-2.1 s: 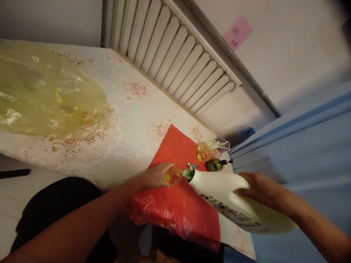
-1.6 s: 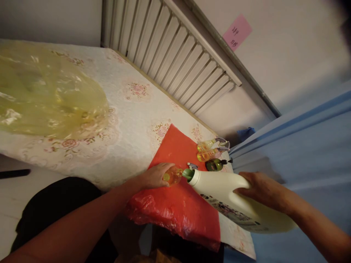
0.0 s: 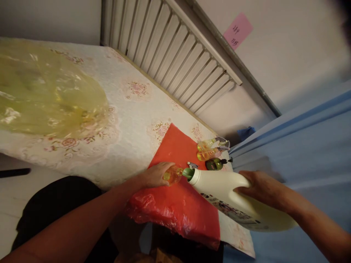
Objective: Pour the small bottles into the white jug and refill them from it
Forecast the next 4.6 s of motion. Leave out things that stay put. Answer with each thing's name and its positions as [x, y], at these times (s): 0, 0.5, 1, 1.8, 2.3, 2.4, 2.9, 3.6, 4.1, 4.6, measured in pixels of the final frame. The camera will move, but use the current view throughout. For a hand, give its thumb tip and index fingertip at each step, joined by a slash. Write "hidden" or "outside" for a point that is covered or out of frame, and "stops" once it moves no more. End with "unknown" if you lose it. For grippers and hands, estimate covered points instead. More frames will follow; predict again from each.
white detergent jug with green spout: [237, 198] [237, 198] [237, 198] [236, 197] [236, 201] [235, 204] [230, 200] [202, 146] [190, 148] [184, 151]
left hand: [169, 184]/[176, 164] [169, 183]/[176, 164] [170, 183]/[176, 164] [169, 184]/[176, 164] [169, 183]/[175, 164] [168, 183]/[175, 164] [167, 184]/[174, 162] [167, 185]/[174, 166] [165, 187]/[173, 169] [164, 189]/[171, 168]
right hand: [237, 187]/[237, 186] [237, 187]/[237, 186] [237, 187]/[237, 186] [237, 187]/[238, 186] [236, 191]/[236, 190] [234, 194]/[235, 193] [237, 194]/[234, 192] [212, 153]/[214, 158] [198, 155]/[199, 159] [190, 160]/[191, 164]

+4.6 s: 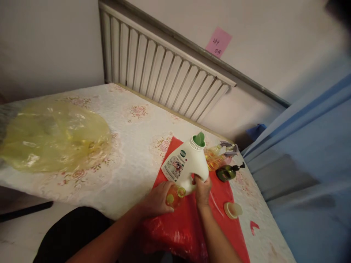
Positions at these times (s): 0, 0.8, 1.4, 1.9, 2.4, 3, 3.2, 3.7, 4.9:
small clear yellow bottle: [174, 196] [168, 207] [180, 221] [193, 214] [194, 218] stops
grey and white spray head with tube: [201, 178] [201, 178] [203, 179] [220, 174] [250, 181] [218, 201] [210, 209] [208, 208] [206, 207]
left hand: [171, 210]/[176, 185] [168, 219]/[166, 193] [178, 238]/[176, 204] [195, 230]/[191, 200] [194, 234]/[194, 205] [194, 234]/[196, 206] [195, 234]/[196, 208] [193, 233]/[193, 204] [198, 234]/[196, 207]
right hand: [195, 174]/[196, 178] [206, 183]/[209, 176] [206, 182]/[207, 181] [223, 177]/[220, 182] [248, 188]/[241, 180] [214, 206]/[211, 195] [208, 215]/[203, 207] [207, 216]/[201, 205] [205, 217]/[200, 207]

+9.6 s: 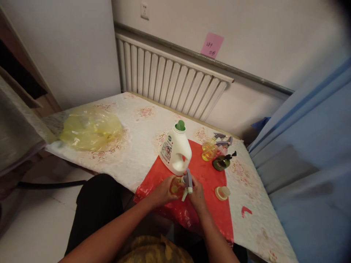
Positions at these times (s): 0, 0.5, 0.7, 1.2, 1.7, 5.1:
small clear yellow bottle: [176, 186] [176, 186] [176, 186] [175, 186] [175, 186] [210, 161]
grey and white spray head with tube: [189, 182] [188, 181] [186, 180] [184, 181] [184, 179] [219, 157]
right hand: [183, 182]/[183, 177] [184, 182]/[183, 177] [183, 183]/[181, 179] [181, 183]/[182, 180] [180, 181]/[184, 180] [216, 161]/[215, 157]

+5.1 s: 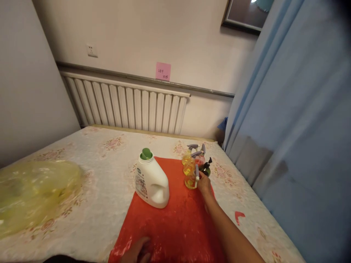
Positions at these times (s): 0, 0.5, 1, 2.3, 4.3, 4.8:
right hand: [196, 177]/[195, 173] [203, 180]/[203, 173] [196, 221]/[192, 221] [195, 227]/[198, 200] [189, 185]/[196, 181] [188, 178]/[192, 175]

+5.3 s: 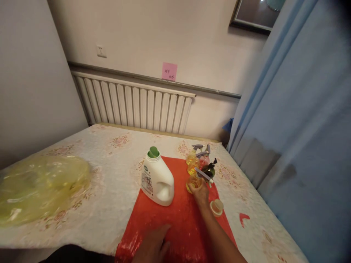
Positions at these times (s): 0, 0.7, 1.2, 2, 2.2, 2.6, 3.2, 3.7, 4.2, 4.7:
small clear yellow bottle: [194, 185] [186, 223] [183, 231] [177, 244] [177, 243] [177, 243] [173, 241] [180, 227] [183, 175] [167, 153]
grey and white spray head with tube: [204, 175] [202, 211] [191, 231] [180, 206] [171, 202] [156, 199] [159, 204] [121, 194] [137, 208] [135, 204]
left hand: [166, 241]/[169, 226] [181, 229]/[176, 204] [186, 230]/[186, 222] [178, 211]/[179, 201] [173, 207]/[173, 196] [166, 205]/[165, 197] [163, 207]/[163, 201] [131, 197]/[132, 190] [152, 217]/[159, 208] [149, 210]/[155, 204]
right hand: [191, 182]/[197, 178] [184, 222]/[188, 208] unknown

